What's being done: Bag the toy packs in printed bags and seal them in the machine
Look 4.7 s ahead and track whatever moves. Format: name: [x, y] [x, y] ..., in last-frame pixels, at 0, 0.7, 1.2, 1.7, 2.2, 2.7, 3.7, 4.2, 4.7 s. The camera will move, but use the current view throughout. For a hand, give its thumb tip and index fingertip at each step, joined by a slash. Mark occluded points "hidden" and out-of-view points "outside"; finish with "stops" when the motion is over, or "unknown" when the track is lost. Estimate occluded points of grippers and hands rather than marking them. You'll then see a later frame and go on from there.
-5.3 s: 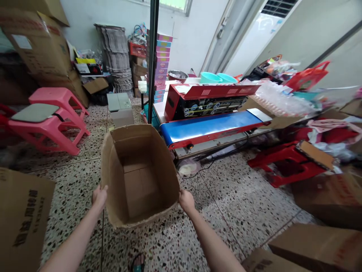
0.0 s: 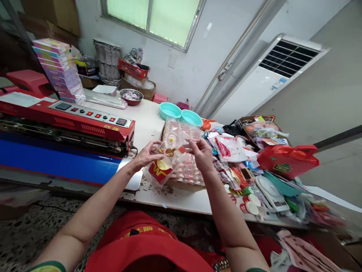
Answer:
bagged toy fries pack: [166, 159] [130, 183] [128, 177] [122, 168] [121, 167] [120, 167] [125, 167] [121, 163] [122, 167]
left hand: [164, 155]/[162, 143] [136, 176]/[133, 168] [131, 170]/[128, 166] [127, 170]/[127, 166] [132, 167]/[132, 167] [132, 166]/[132, 168] [132, 169]/[125, 157] [128, 148]/[127, 149] [124, 147]/[122, 151]
right hand: [189, 141]/[191, 146] [143, 169]/[148, 166] [137, 167]/[140, 162] [140, 160]/[141, 161] [137, 166]/[138, 165] [135, 166]/[136, 167] [140, 159]/[143, 163] [135, 152]/[139, 155] [132, 149]/[138, 151]

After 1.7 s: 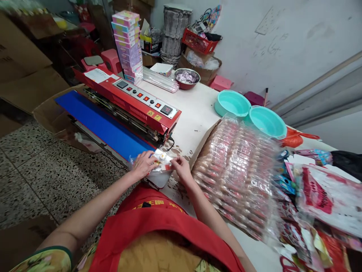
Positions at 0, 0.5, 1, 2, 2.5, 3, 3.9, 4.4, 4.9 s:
bagged toy fries pack: [152, 163] [151, 162] [151, 161] [155, 167] [151, 162] [152, 164] [121, 133] stops
bagged toy fries pack: hidden hidden hidden hidden hidden hidden [205, 185] [231, 184] [174, 168]
left hand: [157, 164]/[158, 160] [162, 163]/[162, 163] [163, 163]/[163, 164] [161, 166]/[158, 150] [163, 143]/[163, 143] [160, 140]/[157, 142] [182, 177]/[188, 172] [219, 177]/[211, 174] [178, 144]/[173, 145]
right hand: [173, 161]/[173, 162] [168, 165]/[169, 163] [166, 164]/[166, 164] [173, 161]/[175, 166] [170, 151]/[173, 156] [167, 146]/[173, 148] [211, 204]/[219, 199] [244, 197]/[247, 202] [186, 148]/[189, 152]

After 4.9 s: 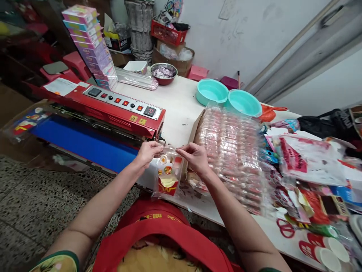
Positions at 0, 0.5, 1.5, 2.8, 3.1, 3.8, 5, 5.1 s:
bagged toy fries pack: [169, 174] [149, 169] [91, 144] [91, 144] hidden hidden hidden hidden
bagged toy fries pack: hidden hidden [227, 169] [138, 166] [137, 168] [119, 154] [18, 121] [18, 121]
left hand: [168, 147]/[163, 148] [150, 147]/[149, 147] [195, 164]/[197, 164] [153, 148]/[151, 149] [150, 146]/[148, 147] [121, 137]/[114, 134] [159, 158]/[157, 148] [155, 159]/[154, 151]
right hand: [177, 149]/[180, 152] [160, 146]/[163, 149] [212, 181]/[215, 173] [159, 157]/[164, 157] [158, 151]/[162, 151] [196, 159]/[200, 154] [174, 144]/[176, 151] [173, 146]/[176, 155]

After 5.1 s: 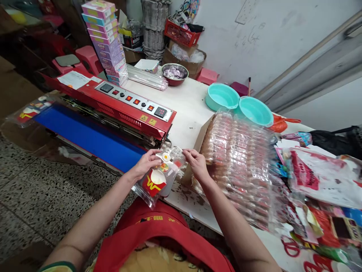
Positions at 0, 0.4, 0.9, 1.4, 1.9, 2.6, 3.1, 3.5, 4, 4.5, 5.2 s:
bagged toy fries pack: [159, 176] [154, 176] [152, 184] [154, 182] [155, 180] [159, 177] [156, 178] [152, 175] [149, 165] [128, 154] [102, 138]
left hand: [164, 163]/[162, 154] [161, 165]/[161, 159] [163, 171]/[164, 160] [165, 169]/[164, 158] [166, 166]/[164, 157] [165, 166]/[162, 153] [161, 164]/[161, 152] [162, 153]/[161, 150] [157, 146]/[154, 147] [127, 137]/[120, 133] [216, 155]/[207, 135]
right hand: [183, 151]/[185, 160] [172, 165]/[171, 160] [168, 167]/[168, 161] [167, 165]/[168, 160] [166, 162]/[165, 161] [168, 154]/[167, 157] [168, 163]/[170, 161] [169, 157]/[172, 159] [167, 150]/[172, 150] [189, 156]/[196, 150] [248, 146]/[248, 148]

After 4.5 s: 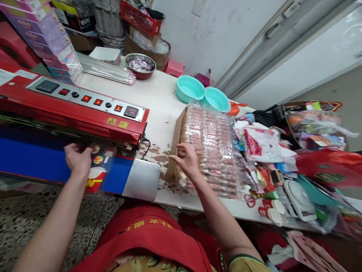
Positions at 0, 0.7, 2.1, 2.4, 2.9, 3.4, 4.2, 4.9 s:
bagged toy fries pack: [97, 171] [39, 171] hidden hidden hidden hidden hidden hidden
bagged toy fries pack: hidden [242, 159] [132, 179] [110, 173] [58, 162] [58, 162] hidden hidden
bagged toy fries pack: hidden hidden hidden hidden [202, 143] [142, 191] [55, 173] [9, 164]
left hand: [95, 147]/[83, 145] [193, 151]/[183, 131] [133, 153]/[129, 153] [109, 149]/[102, 148] [137, 158]/[134, 154] [150, 148]/[149, 149] unknown
right hand: [169, 155]/[174, 148] [219, 139]/[218, 140] [143, 150]/[148, 148] [153, 147]/[158, 142] [203, 141]/[205, 143] [160, 155]/[162, 152] [166, 150]/[171, 143] [196, 142]/[196, 142]

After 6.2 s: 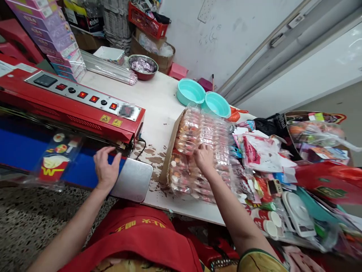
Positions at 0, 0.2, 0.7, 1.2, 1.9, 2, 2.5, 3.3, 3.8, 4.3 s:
bagged toy fries pack: hidden hidden [163, 167] [128, 176] [116, 187] [116, 186] [114, 189] [123, 184] [121, 184] [88, 166]
left hand: [118, 153]/[113, 148] [132, 157]/[130, 153] [163, 151]/[161, 141] [129, 176]/[130, 163] [121, 179]/[124, 173] [121, 179]/[123, 173] [121, 180]/[123, 173] [129, 153]/[128, 152] [125, 150]/[122, 150] [89, 144]/[76, 140]

